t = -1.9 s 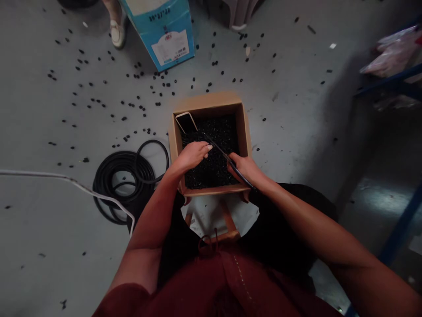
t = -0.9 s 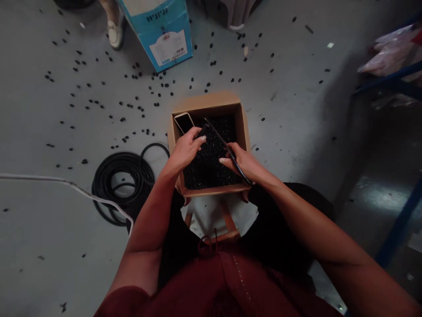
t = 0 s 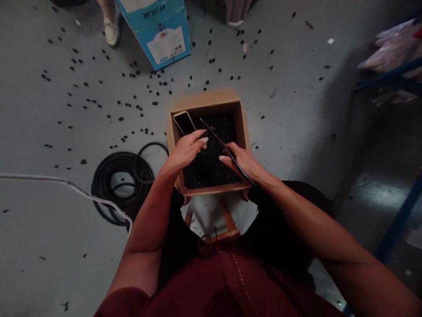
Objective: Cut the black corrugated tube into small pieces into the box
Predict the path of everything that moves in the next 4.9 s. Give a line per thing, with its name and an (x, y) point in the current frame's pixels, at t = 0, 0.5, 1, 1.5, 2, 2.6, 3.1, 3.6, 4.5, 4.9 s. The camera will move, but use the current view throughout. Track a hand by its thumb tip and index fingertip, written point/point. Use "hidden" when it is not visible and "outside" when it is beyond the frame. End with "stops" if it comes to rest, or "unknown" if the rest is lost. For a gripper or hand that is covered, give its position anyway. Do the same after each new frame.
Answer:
large black scissors: (226, 151) (225, 155) (224, 157) (231, 146) (227, 150) (226, 152) (226, 152) (224, 160) (225, 164) (234, 145)
left hand: (206, 139)/(210, 134) (205, 144)/(205, 149) (203, 147)/(203, 149) (203, 141)/(206, 136) (198, 133)/(203, 129) (205, 139)/(208, 133) (207, 142)/(210, 136) (206, 151)/(207, 152) (205, 155)/(205, 158) (208, 145)/(211, 137)
right hand: (221, 158)/(223, 154) (225, 162)/(225, 160) (225, 164)/(226, 163) (225, 153)/(228, 149) (218, 161)/(222, 150) (218, 163)/(222, 154) (218, 162)/(223, 156) (222, 168)/(223, 168) (222, 170)/(223, 172) (224, 151)/(225, 147)

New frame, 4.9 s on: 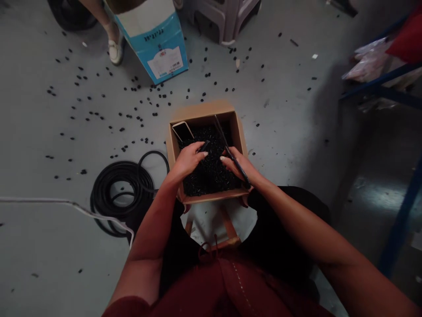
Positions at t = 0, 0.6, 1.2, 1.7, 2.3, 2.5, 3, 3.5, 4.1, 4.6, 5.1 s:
large black scissors: (230, 153) (225, 157) (224, 157) (224, 159) (228, 155) (226, 157) (224, 159) (225, 160) (224, 160) (223, 167) (225, 164)
left hand: (206, 153)/(209, 146) (201, 141)/(204, 136) (205, 144)/(208, 142) (207, 148)/(211, 149) (203, 152)/(206, 142) (203, 151)/(206, 146) (201, 146)/(205, 143) (202, 147)/(206, 145) (206, 149)/(209, 146) (205, 155)/(205, 158) (205, 153)/(209, 150)
right hand: (221, 159)/(222, 155) (216, 165)/(219, 152) (216, 166)/(217, 153) (219, 165)/(221, 163) (221, 160)/(224, 160) (219, 162)/(222, 159) (218, 165)/(220, 160) (217, 166)/(217, 160) (217, 165)/(219, 166) (218, 172)/(221, 175) (218, 167)/(222, 173)

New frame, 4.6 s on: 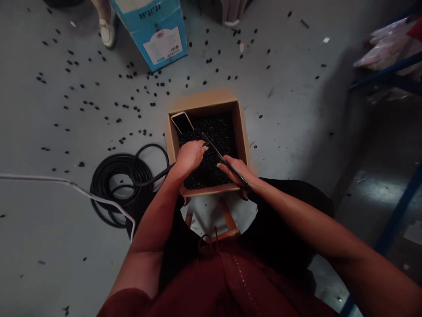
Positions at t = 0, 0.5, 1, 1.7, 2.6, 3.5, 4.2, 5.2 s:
large black scissors: (224, 160) (227, 157) (227, 167) (227, 224) (215, 228) (221, 238) (234, 207) (235, 202)
coiled black corrugated tube: (136, 184) (136, 185) (122, 203) (80, 267) (75, 281) (73, 282) (89, 262) (93, 245)
brown cardboard box of black pieces: (208, 144) (208, 144) (208, 144) (208, 144) (208, 144) (210, 148) (207, 148) (212, 154)
left hand: (205, 147)/(205, 151) (206, 146)/(210, 142) (200, 158)/(202, 146) (180, 224)/(179, 213) (161, 226)/(164, 216) (189, 234)/(191, 218) (198, 222)/(198, 211) (201, 215)/(202, 205)
right hand: (219, 166)/(222, 168) (219, 160)/(223, 166) (222, 174)/(229, 170) (221, 230)/(223, 217) (209, 237)/(214, 224) (212, 244)/(217, 232) (230, 215)/(232, 204) (235, 206)/(236, 200)

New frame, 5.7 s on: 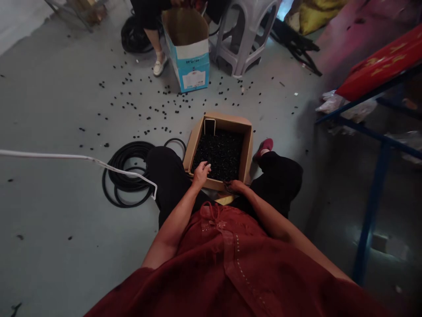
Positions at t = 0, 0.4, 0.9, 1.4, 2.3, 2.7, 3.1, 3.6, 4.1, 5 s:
large black scissors: (228, 185) (230, 181) (236, 176) (241, 178) (232, 180) (230, 179) (230, 178) (226, 180) (228, 180) (230, 178)
coiled black corrugated tube: (134, 168) (131, 165) (141, 169) stops
left hand: (209, 164)/(209, 161) (173, 96)/(169, 92) (226, 159)/(229, 158) (221, 168)/(221, 164) (222, 170)/(221, 165) (216, 176)/(215, 172) (215, 171)/(216, 166) (212, 173)/(212, 173) (213, 171)/(211, 171) (217, 169)/(216, 167)
right hand: (227, 187)/(228, 185) (228, 181)/(228, 179) (233, 180)/(230, 178) (237, 183)/(236, 181) (227, 184)/(230, 180) (229, 187)/(228, 181) (230, 183)/(227, 180) (226, 184)/(225, 183) unknown

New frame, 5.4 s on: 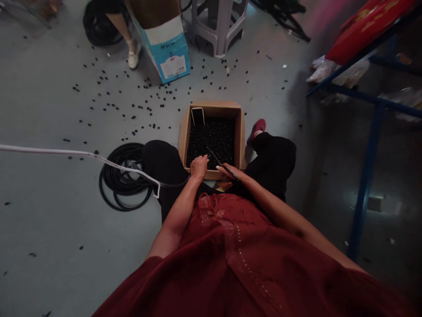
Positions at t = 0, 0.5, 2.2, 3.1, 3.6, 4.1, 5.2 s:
large black scissors: (221, 165) (221, 165) (229, 168) (224, 173) (222, 175) (225, 171) hidden
coiled black corrugated tube: (129, 174) (129, 174) (121, 179) (110, 189) (107, 191) (117, 183) (124, 185)
left hand: (208, 160)/(208, 158) (208, 159)/(207, 157) (212, 162)/(211, 157) (204, 168)/(204, 164) (203, 167)/(203, 160) (206, 165)/(206, 160) (207, 161)/(208, 157)

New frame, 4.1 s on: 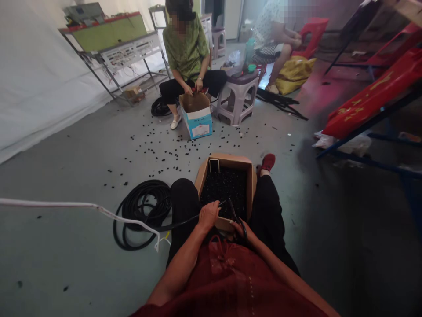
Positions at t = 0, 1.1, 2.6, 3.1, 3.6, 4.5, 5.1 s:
large black scissors: (237, 219) hidden (235, 215) (233, 213) (230, 212) (235, 208) (238, 208)
coiled black corrugated tube: (146, 211) (149, 214) (155, 215) stops

